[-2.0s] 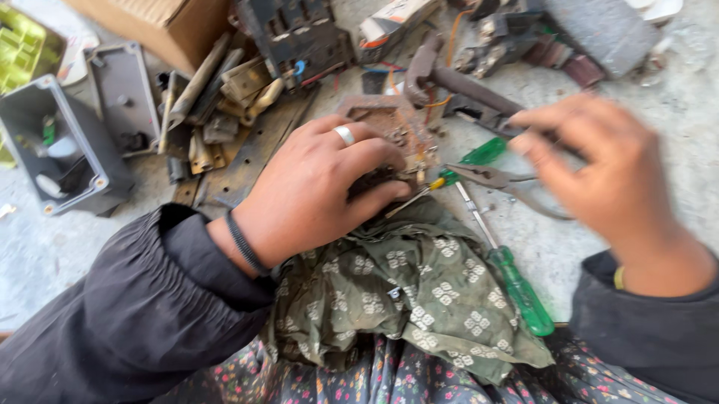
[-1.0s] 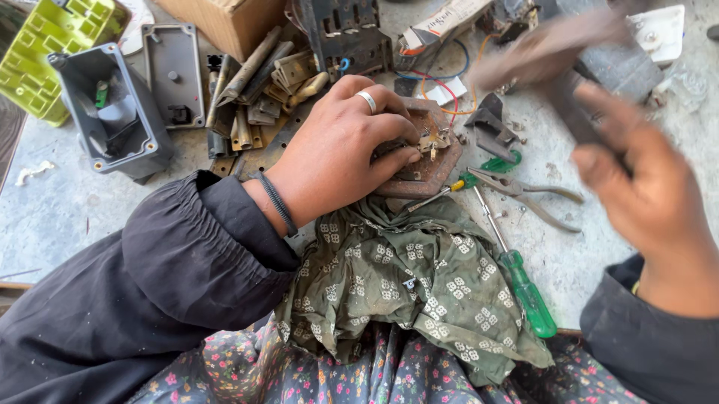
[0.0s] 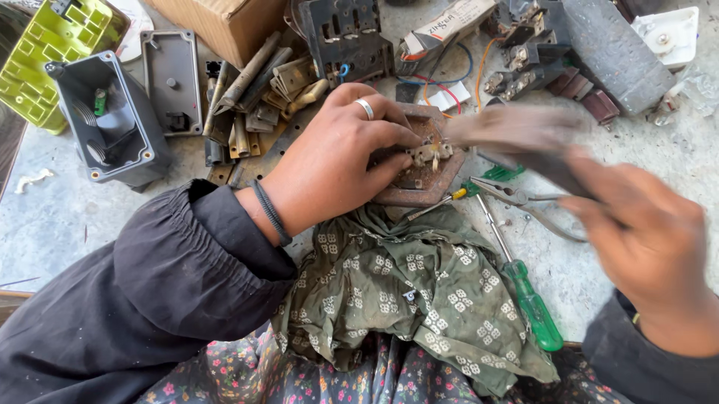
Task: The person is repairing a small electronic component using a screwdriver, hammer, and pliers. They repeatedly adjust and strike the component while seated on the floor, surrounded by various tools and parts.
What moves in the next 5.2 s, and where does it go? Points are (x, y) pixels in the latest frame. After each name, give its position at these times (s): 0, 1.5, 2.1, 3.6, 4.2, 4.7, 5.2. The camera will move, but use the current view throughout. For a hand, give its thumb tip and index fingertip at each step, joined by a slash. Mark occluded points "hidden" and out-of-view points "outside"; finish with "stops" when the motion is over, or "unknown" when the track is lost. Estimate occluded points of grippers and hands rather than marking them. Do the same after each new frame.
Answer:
rusty claw hammer: (553, 166) (606, 191) (551, 153) (558, 140) (543, 141) stops
small metal electrical component: (430, 151) (413, 158) (430, 149) (448, 150) (460, 158) (452, 181) (453, 177)
left hand: (403, 162)/(414, 141) (394, 143)/(407, 133) (412, 170)/(412, 142) (430, 144)/(432, 129) (430, 146)/(443, 157) (432, 157)/(441, 169) (439, 172)/(458, 137)
right hand: (561, 206)/(572, 159) (557, 207)/(564, 169) (554, 189)/(575, 139) (553, 164)/(566, 120) (496, 206)/(509, 151) (461, 206)/(455, 185) (459, 213)/(454, 183)

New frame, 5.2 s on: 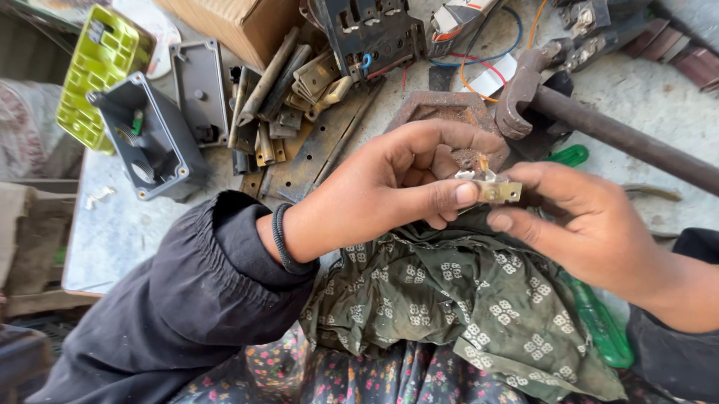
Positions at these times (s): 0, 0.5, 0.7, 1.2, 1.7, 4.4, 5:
small metal electrical component: (491, 189) (490, 185) (491, 183) (488, 195) (484, 203) hidden (468, 151)
left hand: (468, 194)/(493, 145) (477, 219)/(501, 146) (470, 219)/(484, 161) (464, 199)/(467, 187) (468, 202)/(464, 191) (458, 184)/(486, 111) (456, 176)/(467, 117)
right hand: (501, 226)/(495, 190) (518, 206)/(493, 194) (518, 205)/(495, 194) (527, 194)/(517, 166) (507, 212)/(498, 187) outside (494, 173)/(477, 121)

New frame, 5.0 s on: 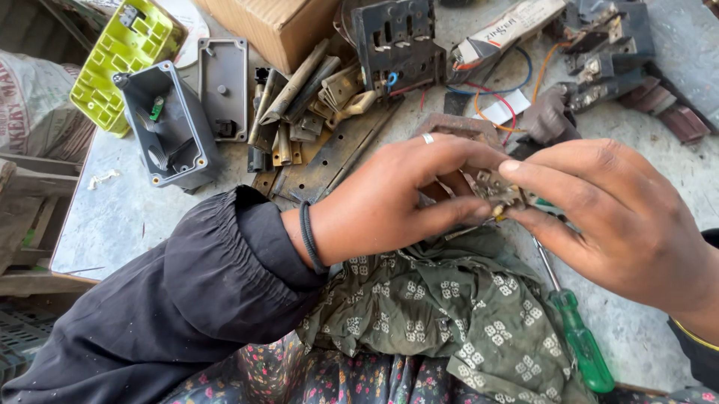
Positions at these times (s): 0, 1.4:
left hand: (485, 215)/(502, 162) (475, 203)/(491, 183)

